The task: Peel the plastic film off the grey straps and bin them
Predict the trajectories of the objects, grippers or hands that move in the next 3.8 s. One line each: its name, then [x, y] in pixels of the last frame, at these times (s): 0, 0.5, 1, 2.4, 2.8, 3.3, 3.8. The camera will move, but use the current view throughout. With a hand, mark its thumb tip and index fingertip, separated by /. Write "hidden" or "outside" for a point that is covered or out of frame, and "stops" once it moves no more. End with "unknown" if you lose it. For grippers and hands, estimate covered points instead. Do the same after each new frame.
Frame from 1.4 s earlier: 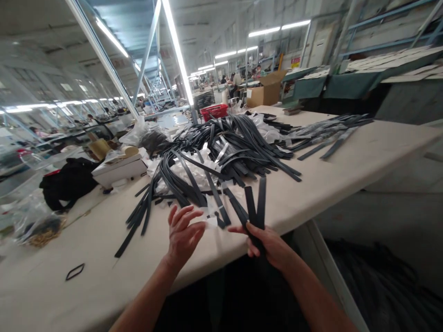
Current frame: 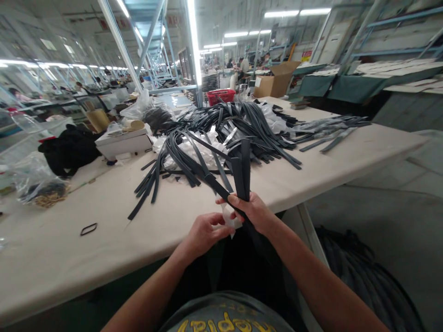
bunch of dark grey straps: [240, 189] [238, 193] [287, 238] [230, 255] [167, 271] [150, 302] [153, 286]
translucent plastic film strip: [229, 217] [233, 224] [235, 204] [198, 219] [21, 317] [107, 330] [115, 307]
left hand: [231, 228]/[233, 225] [244, 246]/[244, 244] [235, 212]/[232, 216] [221, 244]/[227, 241] [123, 282]/[126, 273] [132, 310]/[133, 308] [148, 287]/[148, 283]
right hand: [229, 195]/[219, 201] [228, 196]/[221, 202] [272, 237]/[261, 246] [229, 259]/[230, 270] [182, 271]/[182, 281] [164, 292]/[166, 302] [170, 279]/[176, 287]

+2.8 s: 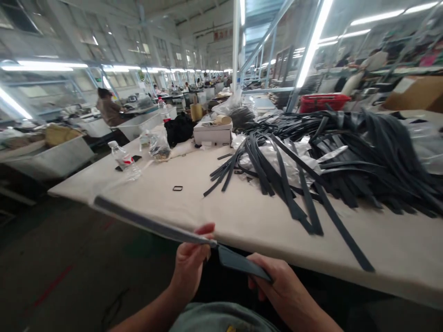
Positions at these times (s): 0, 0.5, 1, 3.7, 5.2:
bunch of dark grey straps: [239, 263] [208, 274] [213, 263] hidden hidden
translucent plastic film strip: [159, 227] [176, 267] [184, 256] [171, 229] hidden
left hand: [208, 247]/[209, 240] [193, 268]/[194, 267] [208, 260]/[209, 257] [169, 221]/[173, 214] [298, 315]/[297, 295]
right hand: [251, 274]/[248, 283] [223, 276]/[224, 287] [229, 269]/[233, 281] unknown

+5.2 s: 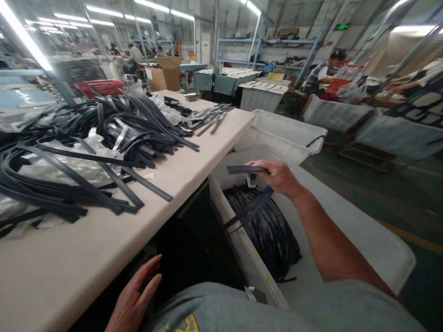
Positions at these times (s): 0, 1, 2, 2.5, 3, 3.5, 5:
bunch of dark grey straps: [253, 180] [248, 209] [184, 227] [198, 215] [140, 220] [152, 217] [158, 215]
translucent plastic film strip: hidden hidden [141, 174] [139, 199] [127, 257] [148, 246] [156, 246]
left hand: [157, 275]/[159, 257] [166, 285]/[168, 266] [148, 170]/[151, 173] [140, 196]/[145, 199] [137, 291]/[140, 294] [149, 264]/[158, 250] [169, 261]/[171, 256]
right hand: [252, 171]/[247, 171] [247, 192]/[234, 204] [176, 230]/[174, 250] [191, 211]/[187, 227] [131, 229]/[129, 244] [141, 225]/[140, 235] [149, 223]/[145, 230]

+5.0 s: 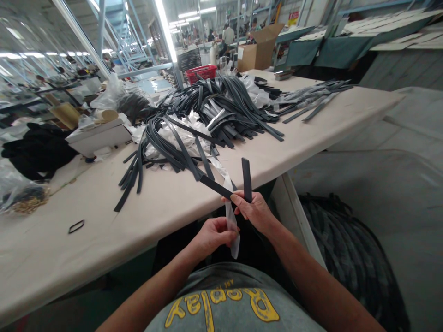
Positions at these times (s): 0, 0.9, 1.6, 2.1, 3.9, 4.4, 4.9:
bunch of dark grey straps: [237, 192] [241, 193] [314, 278] [318, 276] [337, 314] [299, 264] [297, 264]
translucent plastic film strip: [230, 217] [240, 217] [261, 215] [262, 220] [299, 238] [269, 222] [267, 225]
left hand: [240, 235]/[239, 232] [253, 247]/[254, 248] [273, 227]/[273, 231] [277, 234]/[277, 236] [317, 270]/[322, 287] [282, 234]/[287, 243] [284, 233]/[288, 241]
right hand: [231, 196]/[224, 200] [235, 194]/[228, 197] [325, 282]/[315, 299] [333, 283]/[323, 298] [342, 322]/[319, 323] [305, 273]/[298, 245] [308, 278]/[297, 248]

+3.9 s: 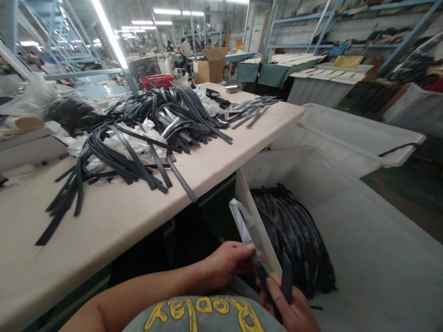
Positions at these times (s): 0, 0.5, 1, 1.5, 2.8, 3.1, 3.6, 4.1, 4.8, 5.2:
bunch of dark grey straps: [267, 277] [243, 246] [242, 246] [238, 234] [244, 245] [245, 259] [245, 242] [301, 269] [267, 206] [250, 216]
translucent plastic film strip: [241, 223] [220, 216] [219, 219] [218, 214] [223, 220] [227, 226] [237, 225] [234, 250] [249, 226] [228, 242]
left hand: [252, 246]/[258, 259] [231, 224]/[235, 230] [231, 223]/[236, 228] [228, 217]/[231, 220] [222, 215]/[227, 216] [226, 220]/[231, 222] [235, 220]/[242, 228] [234, 212]/[239, 214] [248, 242]/[253, 248] [237, 215]/[240, 207]
right hand: [269, 281]/[259, 290] [246, 252]/[242, 230] [250, 256]/[243, 232] [243, 240]/[237, 222] [250, 248]/[237, 241] [237, 251]/[229, 241] [247, 235]/[237, 227] [312, 243]/[299, 254] [272, 197]/[262, 200] [244, 218]/[236, 225]

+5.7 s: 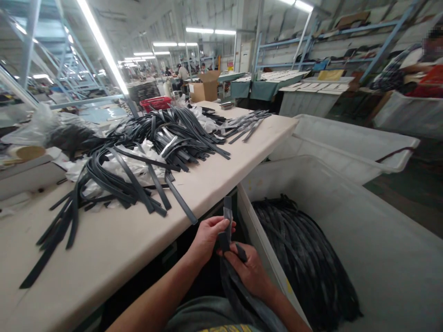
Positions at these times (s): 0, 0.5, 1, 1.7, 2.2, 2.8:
bunch of dark grey straps: [230, 244] [244, 222] [235, 217] [272, 221] [273, 203] [287, 288]
translucent plastic film strip: [227, 267] [239, 275] [236, 259] [253, 254] [269, 205] hidden
left hand: [229, 219]/[232, 222] [235, 226]/[235, 228] [237, 230]/[235, 227] [252, 264]/[257, 263] [226, 253]/[225, 238] [226, 259]/[225, 244]
right hand: [226, 251]/[220, 256] [239, 215]/[232, 214] [230, 212]/[224, 210] [273, 215]/[265, 212] [275, 191]/[276, 191] [309, 280]/[304, 282]

